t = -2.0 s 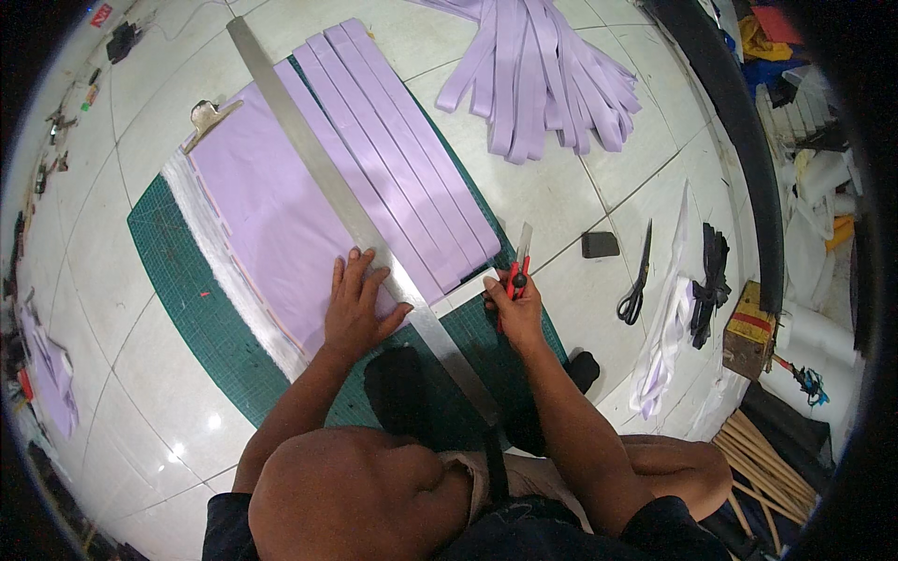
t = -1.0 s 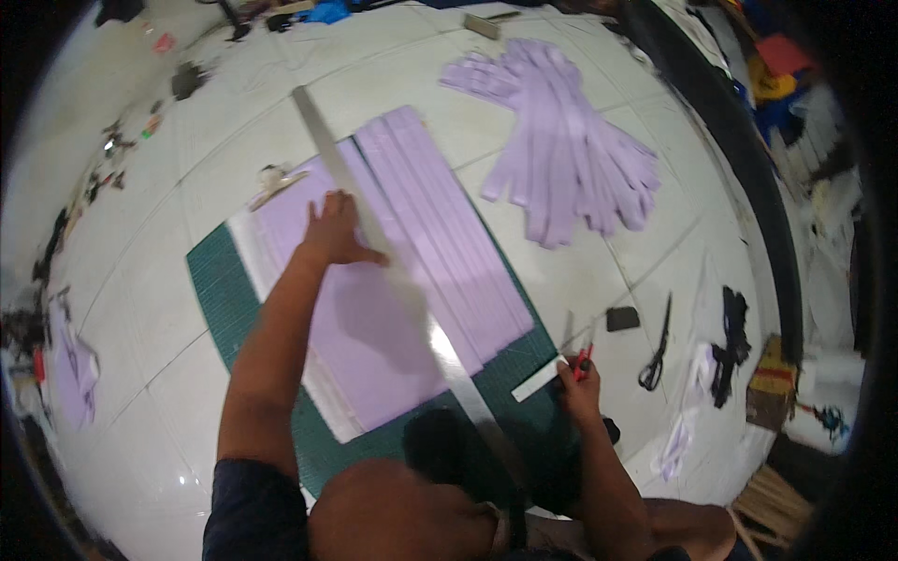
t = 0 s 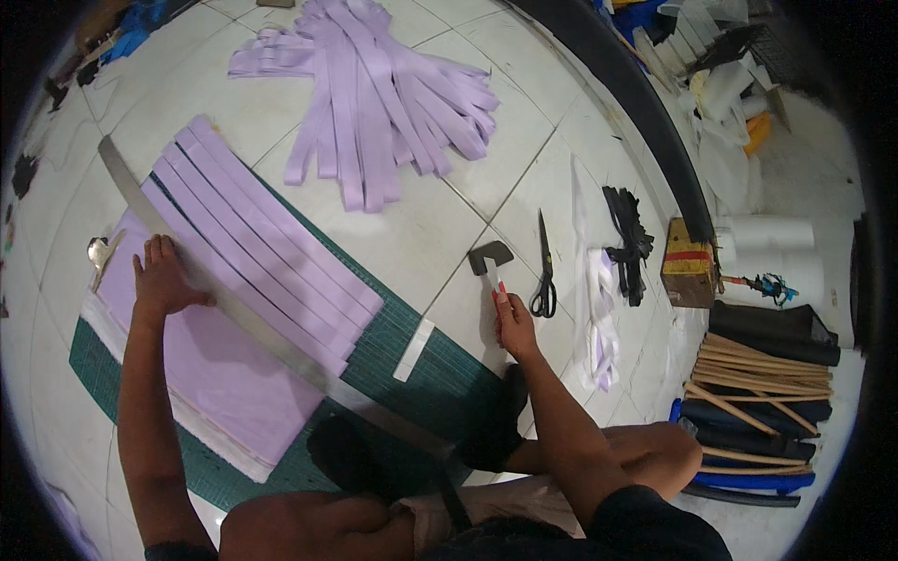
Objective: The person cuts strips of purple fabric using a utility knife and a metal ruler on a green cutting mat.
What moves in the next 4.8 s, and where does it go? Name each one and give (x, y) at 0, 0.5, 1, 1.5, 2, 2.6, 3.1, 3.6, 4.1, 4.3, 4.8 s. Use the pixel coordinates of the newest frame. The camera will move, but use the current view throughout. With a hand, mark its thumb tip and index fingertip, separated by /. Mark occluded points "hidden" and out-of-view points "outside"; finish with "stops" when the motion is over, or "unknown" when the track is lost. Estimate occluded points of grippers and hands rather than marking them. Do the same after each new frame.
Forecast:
red utility knife: (500, 290) (533, 287) (485, 300) (250, 281) (236, 278) (357, 377) (363, 369) (237, 274) (266, 307) (351, 369) (336, 342)
left hand: (206, 310)/(162, 237) (215, 305)/(169, 232) (220, 302)/(182, 251) (245, 317)/(187, 247) stops
right hand: (502, 294)/(496, 303) (532, 293)/(528, 283) (496, 302)/(495, 287) (265, 305)/(269, 288) (248, 302)/(254, 284) (373, 398)/(380, 385) (377, 393)/(387, 380) (251, 298)/(254, 280) (281, 329)/(285, 311) (365, 391)/(372, 376) (349, 366)/(359, 351)

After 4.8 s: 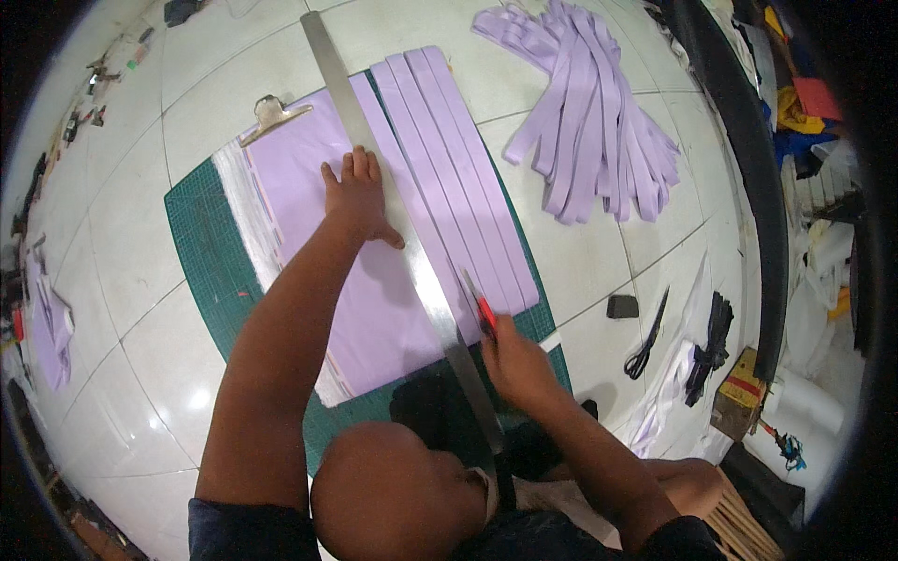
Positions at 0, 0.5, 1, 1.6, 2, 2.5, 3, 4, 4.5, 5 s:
red utility knife: (485, 314) (414, 210) (447, 278) (523, 340) (471, 249) (372, 105) (367, 101) (371, 96) (369, 100) (434, 227)
left hand: (394, 248)/(366, 154) (401, 248)/(370, 152) (398, 246)/(372, 151) (381, 199)/(371, 157) (367, 167)/(353, 111) (364, 176)/(346, 97) (362, 173)/(347, 95) (368, 173)/(348, 95) stops
right hand: (488, 340)/(499, 331) (420, 240)/(428, 222) (452, 305)/(461, 289) (515, 370)/(528, 360) (471, 276)/(482, 266) (376, 134)/(388, 121) (372, 130)/(382, 120) (370, 128)/(387, 117) (377, 128)/(385, 118) (440, 256)/(453, 247)

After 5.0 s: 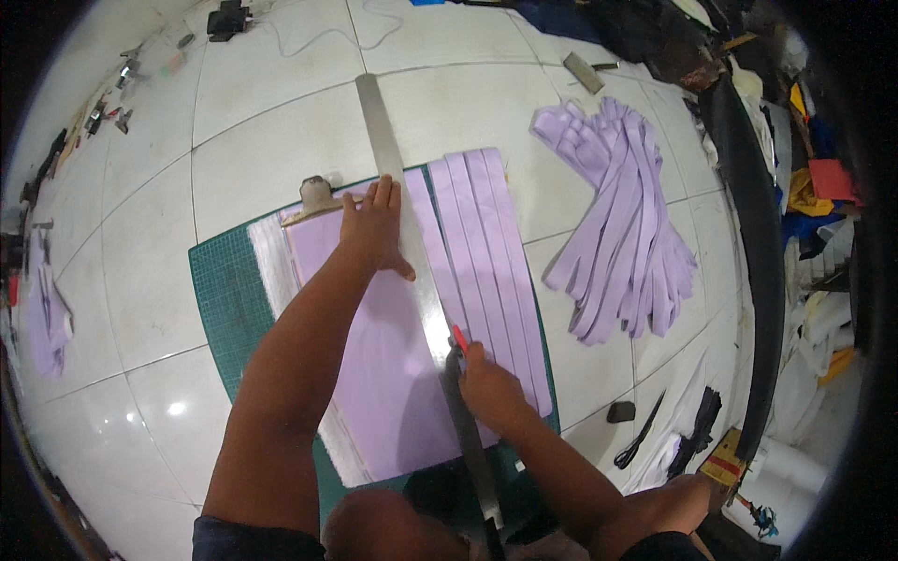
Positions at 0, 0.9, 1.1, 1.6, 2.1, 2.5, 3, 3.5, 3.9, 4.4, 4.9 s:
red utility knife: (460, 341) (414, 199) (417, 221) (469, 374) (414, 206) (413, 200) (462, 369) (552, 402) (534, 420) (531, 418) (506, 369)
purple fabric strip: hidden hidden hidden hidden hidden hidden (447, 299) (445, 302) (446, 307) (452, 321) (452, 321)
left hand: (405, 280)/(391, 183) (403, 273)/(392, 185) (404, 279)/(393, 185) (403, 278)/(391, 181) (401, 275)/(391, 183) (400, 278)/(391, 183) (398, 278)/(387, 182) (413, 213)/(390, 168) (414, 173)/(407, 160) (385, 201)/(377, 174) (282, 466)/(255, 459)
right hand: (464, 370)/(476, 361) (411, 229)/(423, 218) (422, 249)/(430, 238) (473, 403)/(483, 390) (415, 243)/(430, 230) (413, 229)/(426, 219) (464, 395)/(476, 382) (540, 422)/(551, 416) (526, 442)/(533, 440) (513, 433)/(530, 418) (493, 388)/(509, 367)

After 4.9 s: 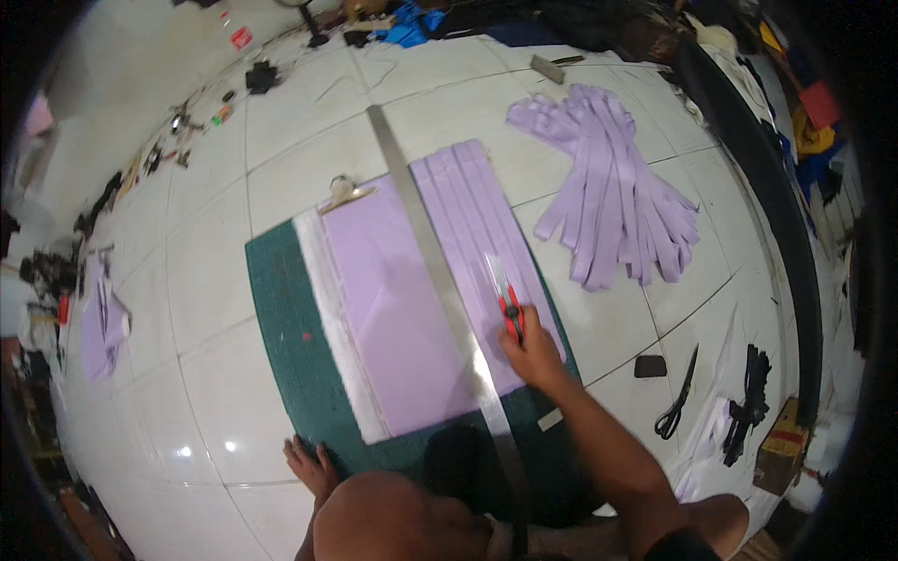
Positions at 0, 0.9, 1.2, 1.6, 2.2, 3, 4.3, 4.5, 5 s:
red utility knife: (512, 313) (531, 257) (601, 334) (555, 394) (563, 387) (586, 416) (447, 383) stops
metal bulldog clip: (344, 192) (344, 192) (344, 192) (344, 192) (344, 192) (344, 192) (348, 194) (351, 195) (319, 202)
left hand: (316, 440)/(291, 433) (328, 448)/(300, 442) (325, 442)/(296, 435) (305, 428)/(280, 428) (290, 405)/(269, 406) (280, 385)/(262, 380) (351, 171)/(345, 176) (355, 171)/(350, 176) (323, 180)/(321, 189)
right hand: (501, 331)/(516, 313) (530, 286)/(551, 271) (598, 365)/(614, 350) (555, 424)/(562, 403) (561, 415)/(567, 401) (581, 441)/(590, 424) (436, 395)/(457, 380) stops

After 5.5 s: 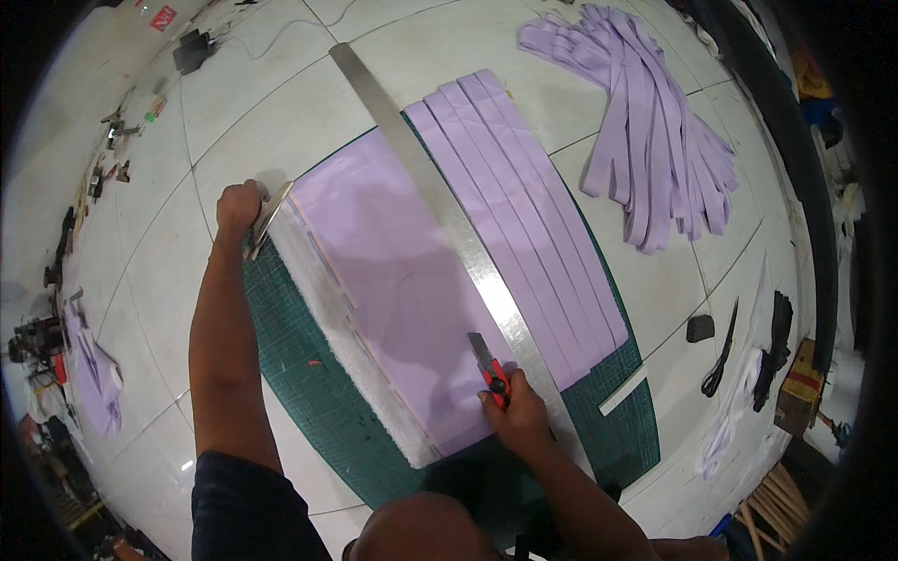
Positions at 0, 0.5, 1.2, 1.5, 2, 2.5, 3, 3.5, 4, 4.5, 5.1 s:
red utility knife: (495, 380) (491, 378) (489, 366) (539, 398) (563, 408) (555, 420) (544, 420) (546, 422) (639, 366) (620, 370) (609, 365)
long metal ruler: (466, 245) (466, 245) (466, 245) (466, 245) (474, 257) (456, 263) (447, 262) (444, 269) (446, 272) (452, 278) (452, 284)
white measuring strip: (623, 390) (623, 390) (623, 390) (623, 390) (623, 390) (623, 390) (623, 390) (623, 390) (612, 383) (576, 379) (566, 377)
left hand: (254, 191)/(250, 197) (236, 203)/(239, 214) (371, 228)/(343, 193) (421, 270)/(393, 220) (418, 274)/(402, 211) (415, 271)/(396, 207) (412, 272)/(406, 196) (408, 269)/(407, 198) (430, 273)/(404, 194) stops
right hand: (483, 399)/(503, 377) (483, 395)/(503, 376) (483, 390)/(501, 366) (517, 415)/(539, 397) (542, 426)/(570, 405) (532, 436)/(559, 411) (527, 435)/(549, 416) (536, 434)/(556, 419) (622, 373)/(640, 362) (596, 372)/(606, 360) (586, 367)/(597, 356)

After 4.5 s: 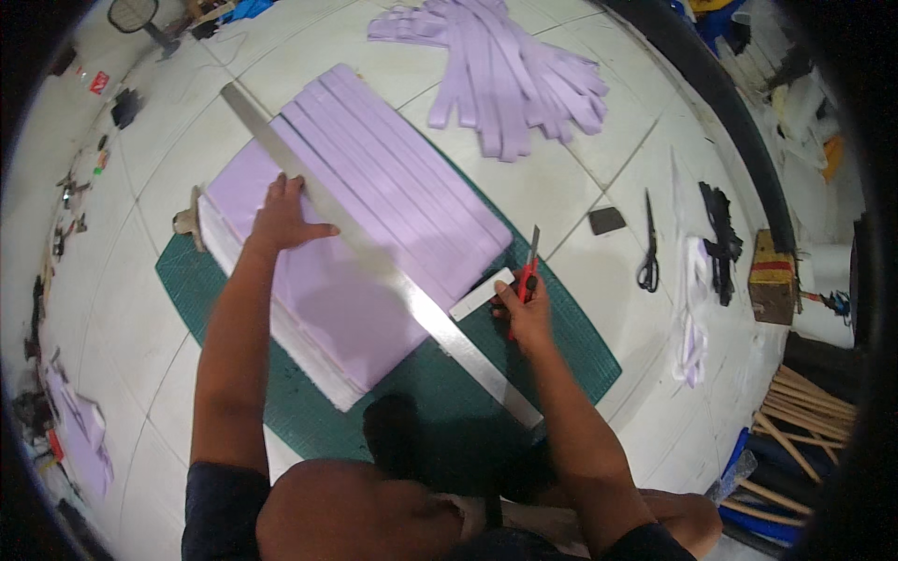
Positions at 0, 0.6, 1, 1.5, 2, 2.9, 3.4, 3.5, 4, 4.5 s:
red utility knife: (528, 278) (515, 277) (534, 266) (384, 102) (341, 88) (337, 90) (338, 89) (338, 89) (341, 85) (532, 254)
long metal ruler: (373, 258) (374, 263) (371, 247) (370, 229) (370, 224) (359, 228) (360, 227) (361, 226) (367, 230) (383, 260)
white measuring strip: (480, 295) (471, 296) (482, 280) (339, 132) (306, 118) (302, 119) (303, 119) (303, 119) (303, 116) (481, 274)
left hand: (328, 234)/(294, 177) (329, 236)/(292, 180) (290, 162)/(269, 151) (283, 162)/(269, 149) (283, 165)/(272, 151) (279, 167)/(269, 153) (281, 167)/(269, 152) (282, 167)/(270, 152) (285, 166)/(271, 152) (282, 162)/(264, 148)
right hand: (499, 284)/(513, 275) (489, 283)/(504, 274) (508, 261)/(518, 260) (358, 113)/(371, 115) (319, 101)/(331, 99) (316, 104)/(329, 99) (317, 103)/(329, 99) (318, 104)/(330, 99) (317, 97)/(329, 92) (500, 253)/(509, 253)

